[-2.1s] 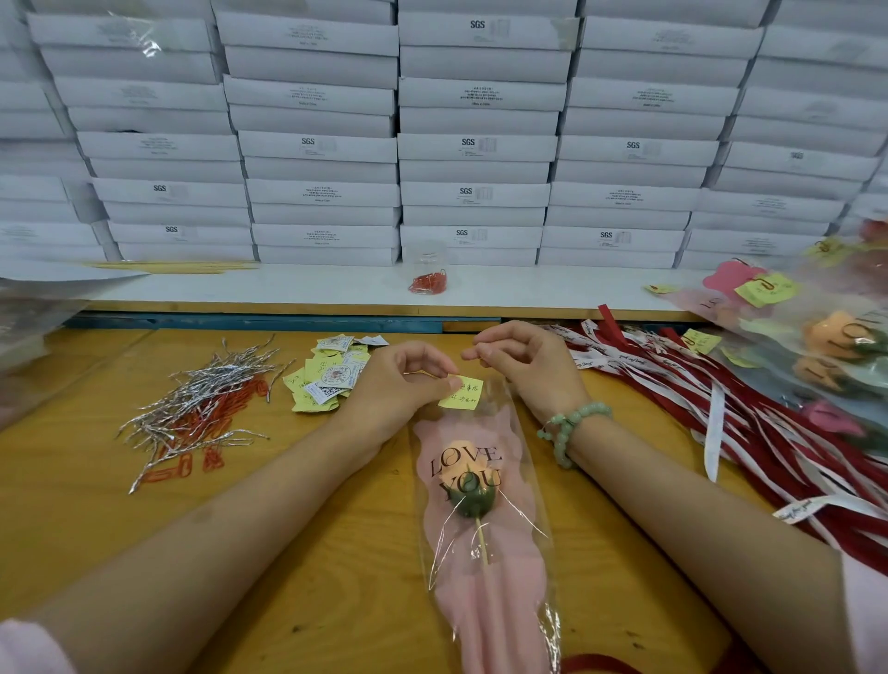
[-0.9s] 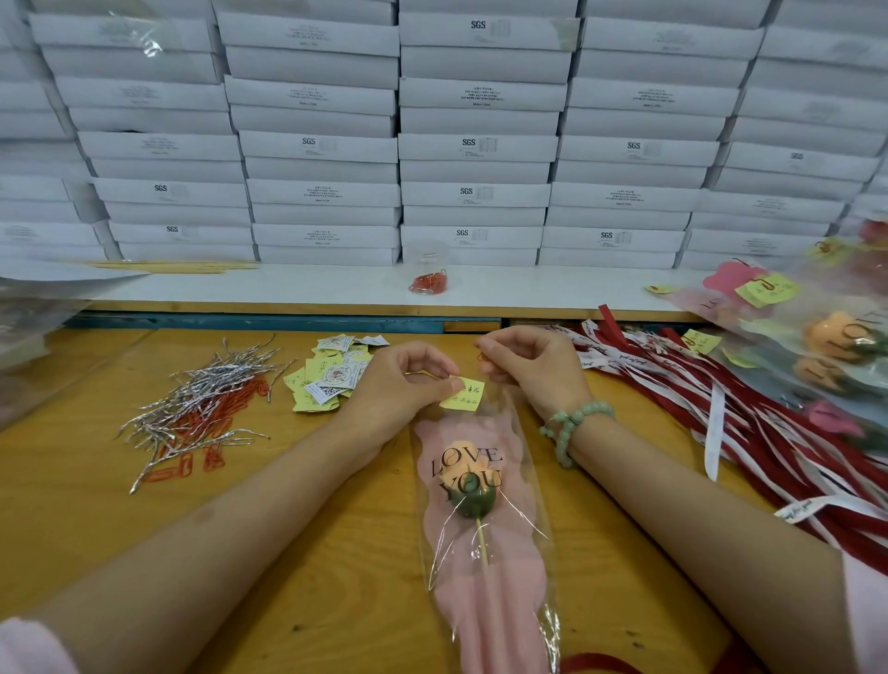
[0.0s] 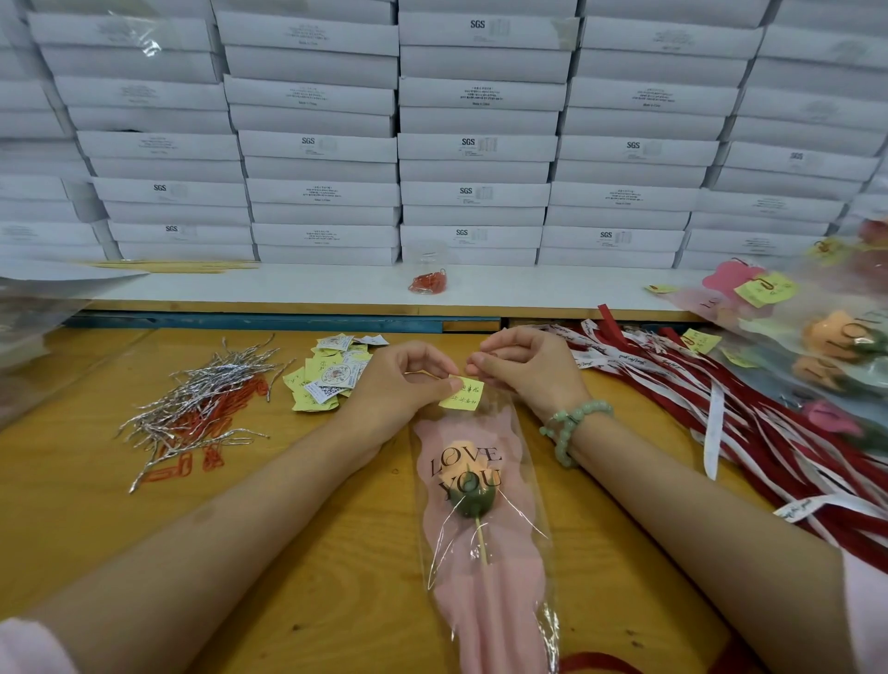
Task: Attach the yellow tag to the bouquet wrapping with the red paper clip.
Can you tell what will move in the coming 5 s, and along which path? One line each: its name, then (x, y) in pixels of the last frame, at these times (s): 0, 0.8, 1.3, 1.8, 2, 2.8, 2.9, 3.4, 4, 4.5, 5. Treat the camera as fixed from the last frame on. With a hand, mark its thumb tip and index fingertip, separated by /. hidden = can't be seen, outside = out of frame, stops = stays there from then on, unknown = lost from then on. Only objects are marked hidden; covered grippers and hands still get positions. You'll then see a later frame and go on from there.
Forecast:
right hand: (471, 360)/(478, 350) (472, 353)/(472, 351) (463, 358)/(463, 356) (473, 349)/(469, 350) (488, 340)/(478, 344) (477, 353)/(466, 349) (478, 350)/(465, 349) (467, 355)/(465, 353) (473, 348)/(470, 347) (466, 351)/(464, 353) (462, 355)/(460, 357)

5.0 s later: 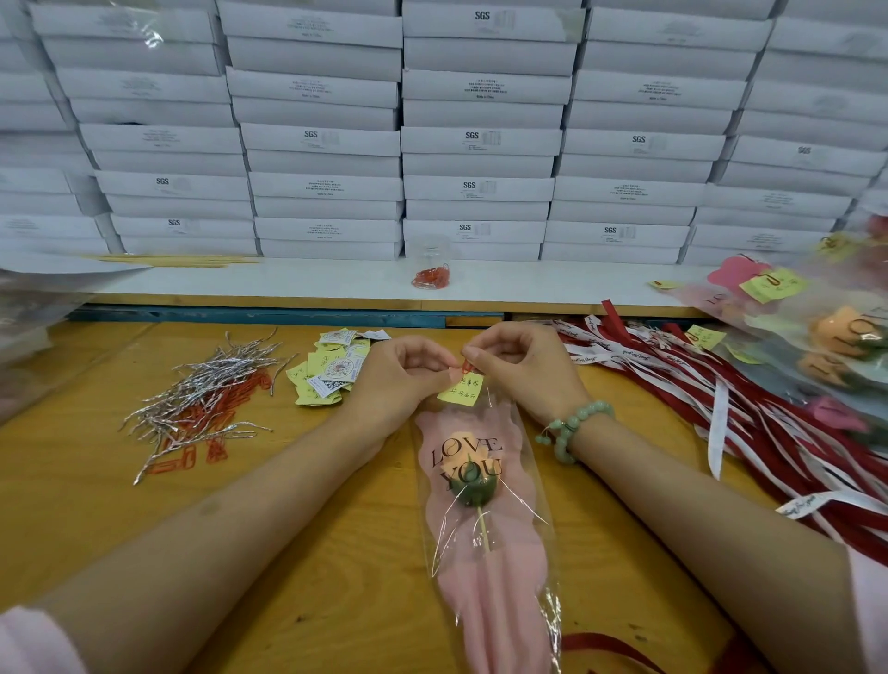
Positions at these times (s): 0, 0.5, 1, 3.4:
orange rose bouquet in pink LOVE YOU wrapping: (483, 520) (483, 515) (483, 514) outside
left hand: (463, 374)/(459, 364) (456, 367)/(454, 358) (452, 356)/(452, 348) (443, 371)/(467, 372)
right hand: (465, 350)/(463, 352) (464, 354)/(460, 353) (494, 319)/(487, 321) (708, 233)/(696, 258)

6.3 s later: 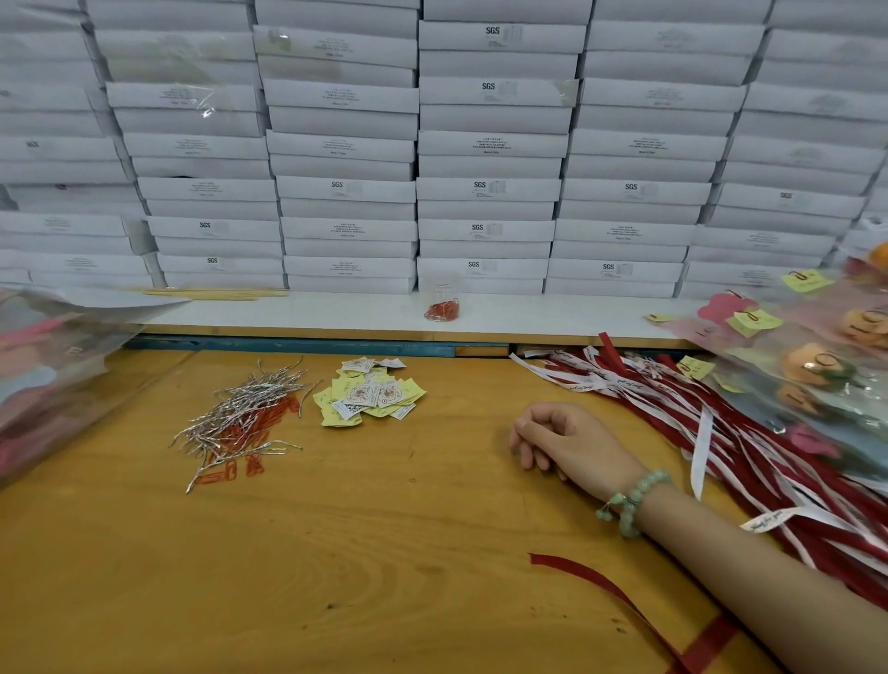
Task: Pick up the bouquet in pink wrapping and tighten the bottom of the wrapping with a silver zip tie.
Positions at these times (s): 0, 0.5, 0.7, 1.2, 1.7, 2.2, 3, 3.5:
orange rose bouquet in pink LOVE YOU wrapping: hidden hidden hidden (444, 444) (478, 469) (492, 469) (491, 467) (482, 458)
right hand: (514, 418)/(508, 445) (514, 417)/(508, 446) (514, 417)/(508, 446) (516, 397)/(502, 438) (472, 429)/(482, 460) (494, 421)/(480, 429) (491, 425)/(476, 430) (493, 456)/(482, 450)

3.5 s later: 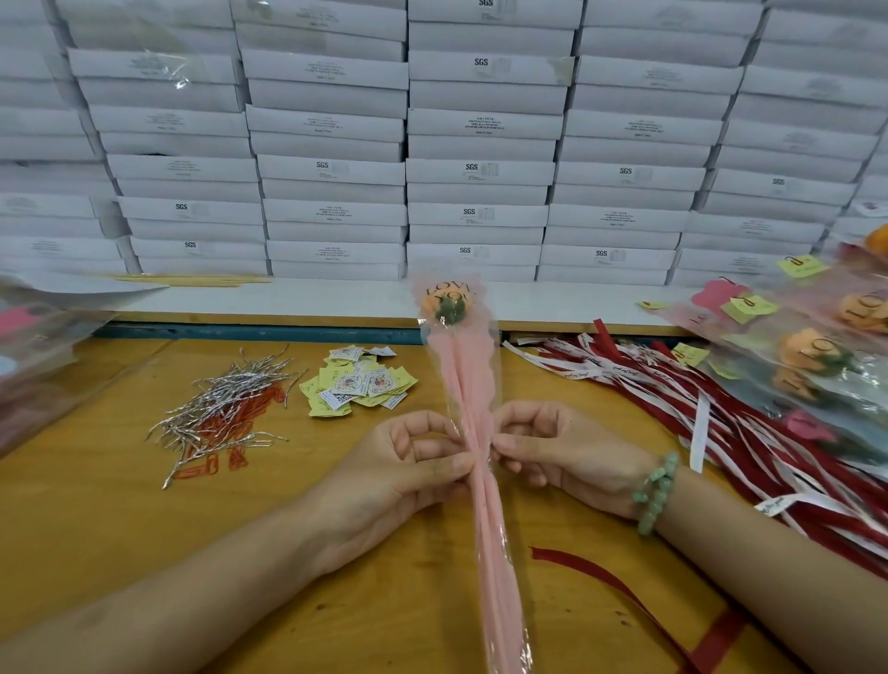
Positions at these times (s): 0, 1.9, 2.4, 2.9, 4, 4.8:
orange rose bouquet in pink LOVE YOU wrapping: (480, 447) hidden hidden (477, 467) (474, 454) (483, 458)
right hand: (492, 446)/(479, 439) (289, 406)/(288, 410) unknown

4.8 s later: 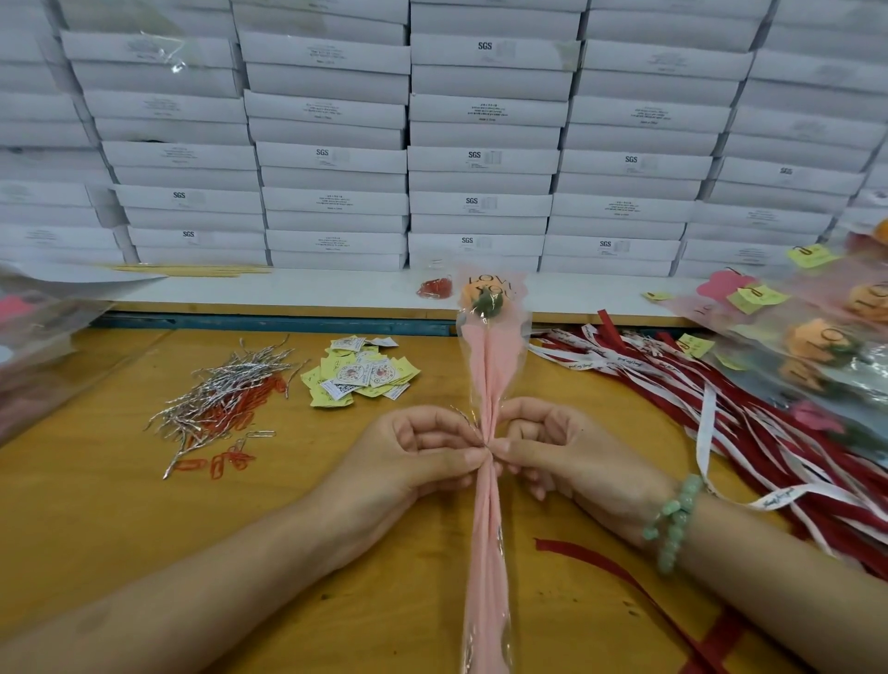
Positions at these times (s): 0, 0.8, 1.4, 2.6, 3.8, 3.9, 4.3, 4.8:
orange rose bouquet in pink LOVE YOU wrapping: (488, 447) (483, 447) (480, 443) (481, 444) (470, 444) (468, 443) (463, 443) (473, 444)
silver twist tie: (486, 443) (487, 444) (469, 435) (482, 439) (488, 446) (484, 439) (484, 440) (490, 446)
left hand: (490, 455)/(491, 436) (492, 445)/(487, 442) (468, 429)/(484, 434) (477, 437)/(491, 441) (485, 434)/(488, 434) (480, 434)/(484, 434) (473, 431)/(482, 435) (490, 442)/(490, 440)
right hand: (483, 452)/(475, 431) (480, 455)/(475, 432) (493, 446)/(477, 414) (488, 450)/(479, 419) (485, 431)/(482, 439) (484, 445)/(484, 423) (486, 470)/(479, 434) (496, 443)/(490, 455)

